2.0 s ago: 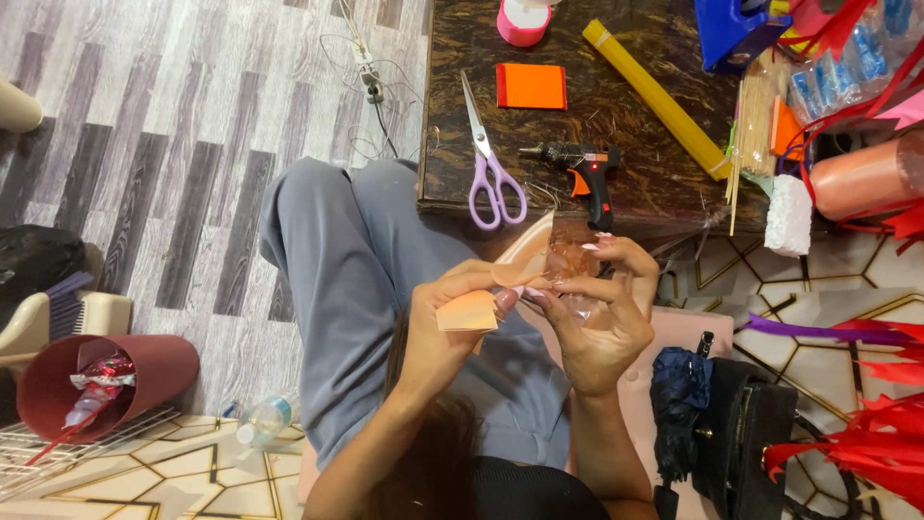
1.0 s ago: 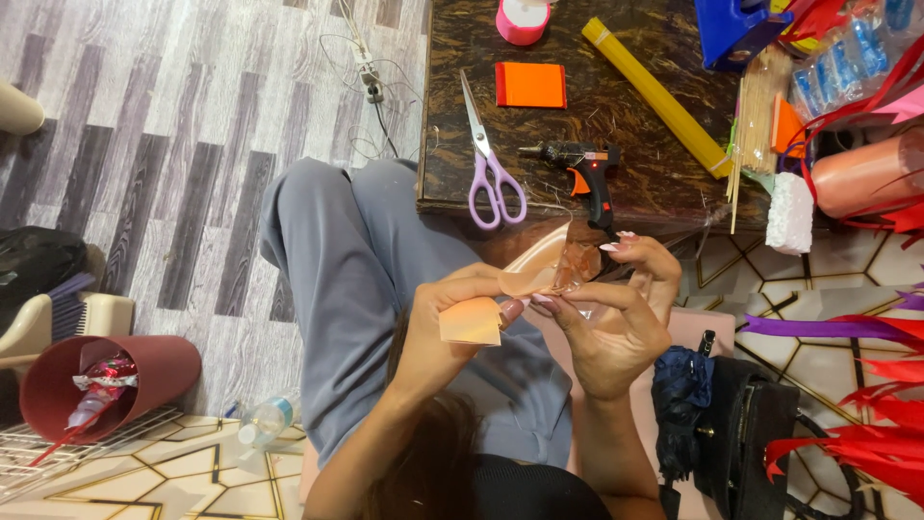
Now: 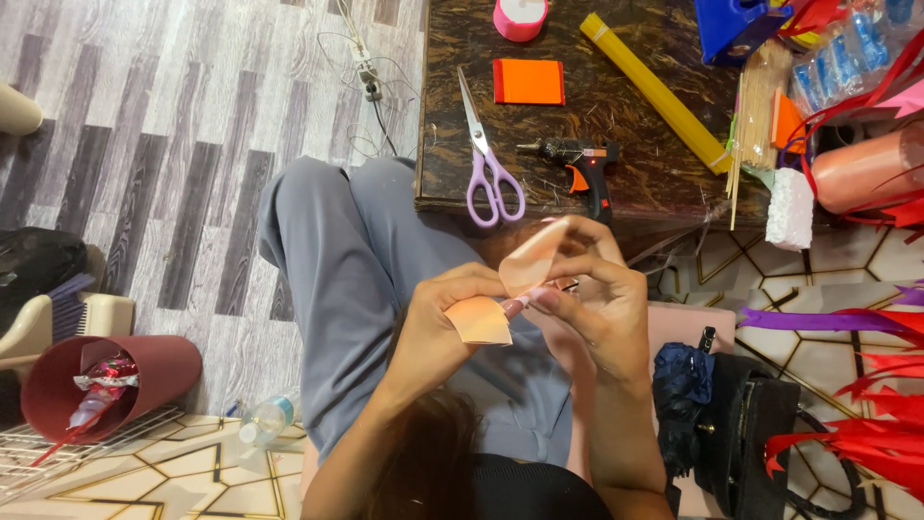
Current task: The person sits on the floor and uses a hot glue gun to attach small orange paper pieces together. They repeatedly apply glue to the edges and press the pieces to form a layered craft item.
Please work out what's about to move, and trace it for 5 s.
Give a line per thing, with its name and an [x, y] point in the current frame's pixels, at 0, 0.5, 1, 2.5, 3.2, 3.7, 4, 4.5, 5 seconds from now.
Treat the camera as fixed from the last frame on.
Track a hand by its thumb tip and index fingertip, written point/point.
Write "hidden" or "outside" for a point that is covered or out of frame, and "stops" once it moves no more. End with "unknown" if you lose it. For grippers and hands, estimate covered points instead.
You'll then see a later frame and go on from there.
stack of peach-orange strips: [479, 321] [469, 310] [451, 302] [476, 292] [475, 299] [461, 315] [460, 314] [459, 302] [455, 295]
folded peach petal piece: [531, 260] [518, 260] [493, 250] [515, 303] [513, 316] [510, 333] [506, 333] [502, 306] [503, 301]
left hand: [524, 306]/[524, 300] [518, 299]/[516, 295] [505, 289]/[499, 293] [504, 293]/[518, 279] [509, 303]/[522, 290] [510, 320]/[519, 303] [512, 320]/[517, 305] [506, 291]/[505, 278] [496, 282]/[501, 270]
right hand: [533, 295]/[542, 278] [554, 270]/[547, 267] [609, 249]/[600, 268] [528, 270]/[520, 263] [527, 293]/[523, 278] [535, 310]/[524, 297] [527, 311]/[518, 300] [510, 305]/[510, 291] [526, 276]/[509, 284]

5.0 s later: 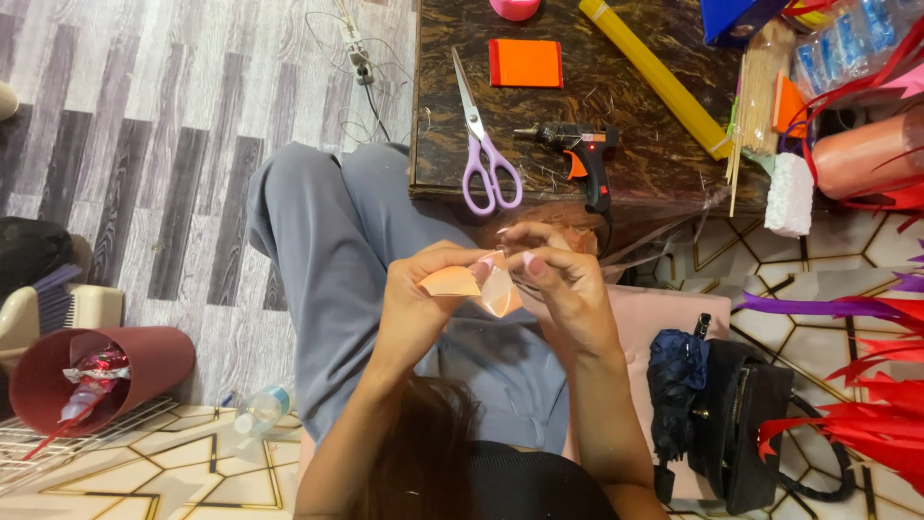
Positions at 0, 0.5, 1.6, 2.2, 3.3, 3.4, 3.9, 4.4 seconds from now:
black and orange hot glue gun: [585, 146] [585, 146] [585, 146] [585, 146] [585, 146] [585, 146] [572, 129] [629, 166]
stack of peach-orange strips: [449, 282] [430, 274] [406, 252] [450, 254] [417, 249] [415, 249] [417, 250] [405, 247]
folded peach petal piece: [498, 287] [623, 233] hidden hidden hidden hidden hidden hidden
single peach strip: hidden hidden [456, 281] [498, 280] [476, 247] stops
left hand: [491, 268]/[496, 256] [432, 247]/[453, 230] [443, 244]/[451, 236] [505, 242]/[499, 243] [465, 241]/[463, 233] [464, 241]/[464, 232] [462, 237]/[463, 235] [458, 239]/[452, 239]
right hand: [522, 262]/[504, 270] [640, 225]/[643, 229] [618, 249]/[624, 242] [497, 279]/[512, 255] [532, 181]/[613, 152] [532, 181]/[609, 150] [550, 162]/[600, 146] [623, 175]/[621, 169]

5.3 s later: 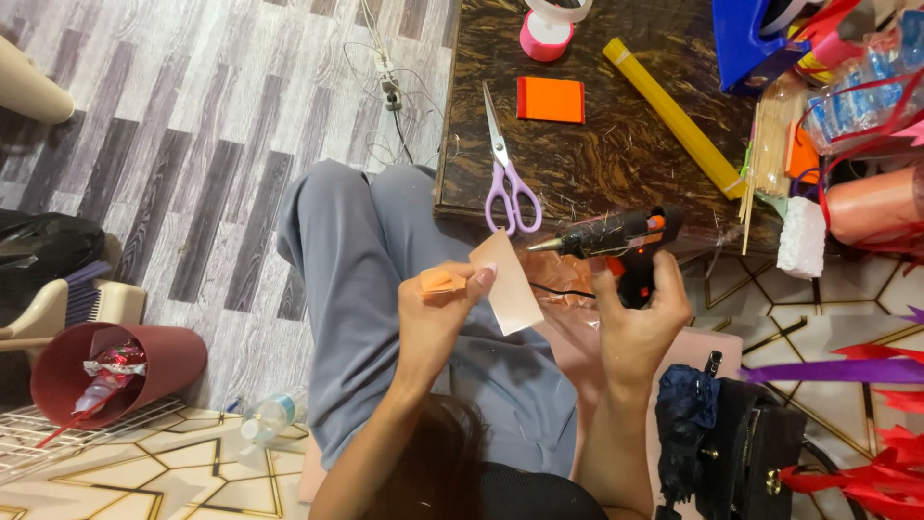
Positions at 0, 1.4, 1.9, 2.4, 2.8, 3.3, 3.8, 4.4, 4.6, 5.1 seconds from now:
black and orange hot glue gun: [625, 241] [615, 241] [614, 238] [612, 236] [632, 248] [616, 279] [609, 282] [641, 186] [624, 170] [615, 169]
stack of peach-orange strips: [440, 285] [441, 288] [445, 293] [448, 300] [436, 291] [422, 285] [411, 287] [416, 276] [422, 271] [437, 286]
single peach strip: [507, 283] [496, 276] [499, 280] [503, 285] [494, 272] [475, 257] [469, 258] [482, 263] [487, 263] [503, 285]
left hand: [496, 271]/[487, 274] [482, 270]/[479, 276] [488, 273]/[486, 279] [495, 279]/[495, 286] [483, 268]/[487, 271] [462, 256]/[466, 258] [459, 257]/[458, 258] [464, 257]/[460, 268] [466, 256]/[464, 268] [486, 269]/[484, 280]
right hand: [596, 258]/[625, 258] [593, 257]/[619, 267] [598, 258]/[623, 259] [599, 257]/[629, 252] [605, 267]/[641, 266] [608, 301]/[629, 300] [603, 306]/[625, 294] [622, 208]/[667, 202] [604, 187]/[646, 184] [617, 207]/[634, 206]

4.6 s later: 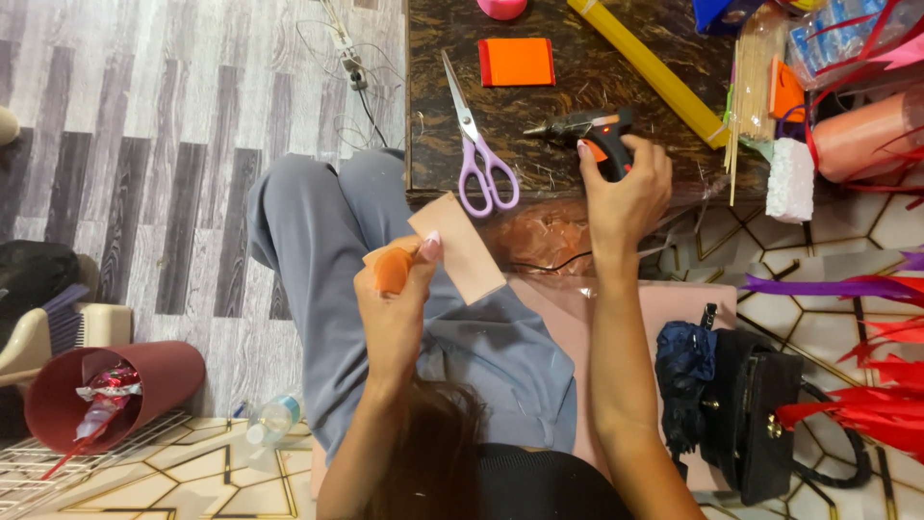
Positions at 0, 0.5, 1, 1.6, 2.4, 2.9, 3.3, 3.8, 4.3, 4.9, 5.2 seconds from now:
stack of peach-orange strips: [391, 267] [408, 281] [417, 296] [410, 286] [398, 283] [415, 278] [436, 272] [428, 266] [423, 263] [431, 276] [428, 266]
single peach strip: [459, 250] [478, 272] [493, 299] [484, 301] [476, 292] [489, 281] [498, 298] [488, 289] [484, 274] [498, 248] [498, 241]
left hand: [436, 246]/[436, 258] [457, 258]/[457, 269] [473, 275]/[473, 285] [479, 261]/[482, 264] [464, 256]/[472, 267] [471, 254]/[479, 261] [484, 264]/[488, 267] [491, 261]/[487, 254] [490, 252]/[486, 245] [489, 276]/[487, 260] [477, 262]/[475, 260]
right hand: [578, 152]/[622, 145] [591, 174]/[609, 171] [482, 273]/[490, 262] [475, 273]/[488, 257] [479, 267]/[478, 266] [502, 278]/[493, 242] [483, 249]/[485, 239] [478, 240]/[481, 229] [480, 225]/[483, 219] [498, 212]/[503, 216] [517, 198]/[509, 190]

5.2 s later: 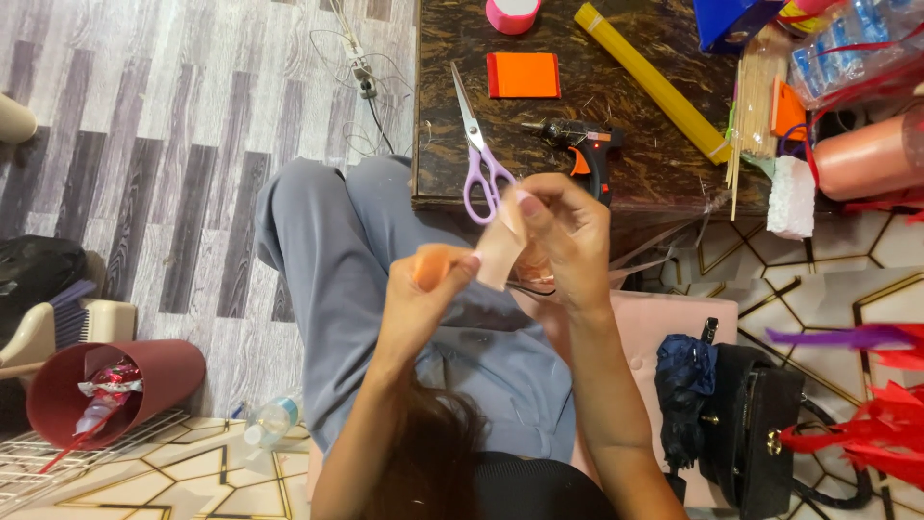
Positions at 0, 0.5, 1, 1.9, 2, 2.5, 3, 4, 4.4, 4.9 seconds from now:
stack of peach-orange strips: [432, 266] [421, 254] [432, 260] [438, 194] [442, 195] [461, 178] [462, 165] [422, 113] [436, 128] [431, 168]
single peach strip: [501, 243] [498, 226] [514, 201] [523, 141] [535, 136] [554, 133] [554, 112] [505, 137] [498, 146] [482, 137]
left hand: [480, 263]/[478, 261] [476, 245]/[473, 251] [499, 259]/[492, 229] [495, 169]/[497, 162] [500, 170]/[503, 165] [504, 160]/[507, 154] [501, 149]/[508, 143] [476, 109]/[481, 106] [486, 128]/[485, 122] [481, 158]/[466, 176]
right hand: [520, 200]/[513, 193] [503, 262]/[499, 251] [502, 236]/[510, 226] [514, 187]/[577, 134] [526, 173]/[570, 122] [522, 164]/[523, 169] [510, 121]/[514, 142] [527, 139]/[527, 143] [517, 140]/[517, 145] [527, 119]/[524, 128]

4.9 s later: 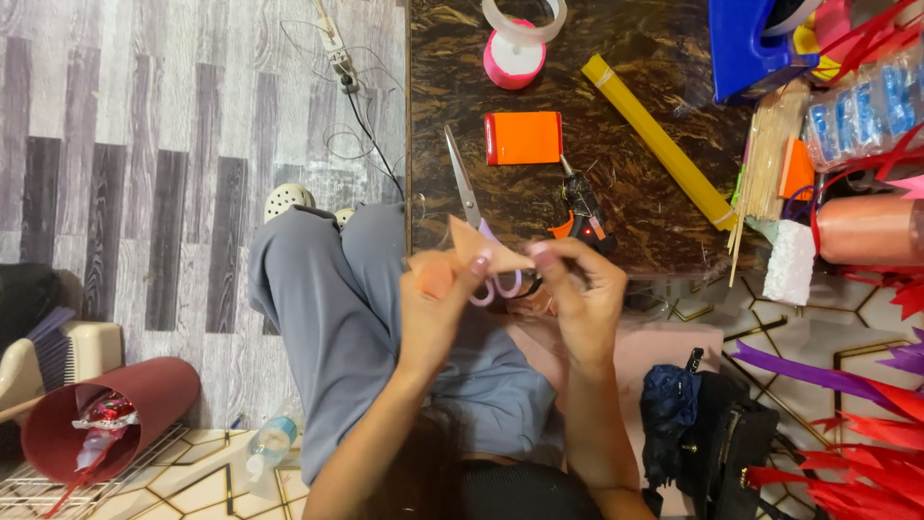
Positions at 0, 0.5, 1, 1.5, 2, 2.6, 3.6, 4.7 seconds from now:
black and orange hot glue gun: [582, 209] [583, 219] [623, 258] [591, 257] [592, 250] [590, 251] [584, 241] [581, 210]
stack of peach-orange strips: [430, 273] [402, 255] [405, 255] [425, 272] [425, 276] [428, 278] [424, 275] [414, 264]
single peach strip: [484, 250] [453, 229] [458, 233] [475, 244] [470, 246] [474, 250] stops
left hand: [483, 265]/[467, 277] [456, 238]/[432, 280] [461, 242]/[428, 286] [474, 257]/[454, 289] [471, 258]/[466, 278] [470, 264]/[468, 270] [476, 266]/[471, 278] [479, 256]/[456, 288]
right hand: [532, 249]/[529, 252] [562, 257]/[587, 259] [598, 286]/[605, 244] [567, 279]/[595, 271] [576, 270]/[602, 279] [577, 268]/[601, 277] [568, 254]/[599, 260] [559, 231]/[606, 223]

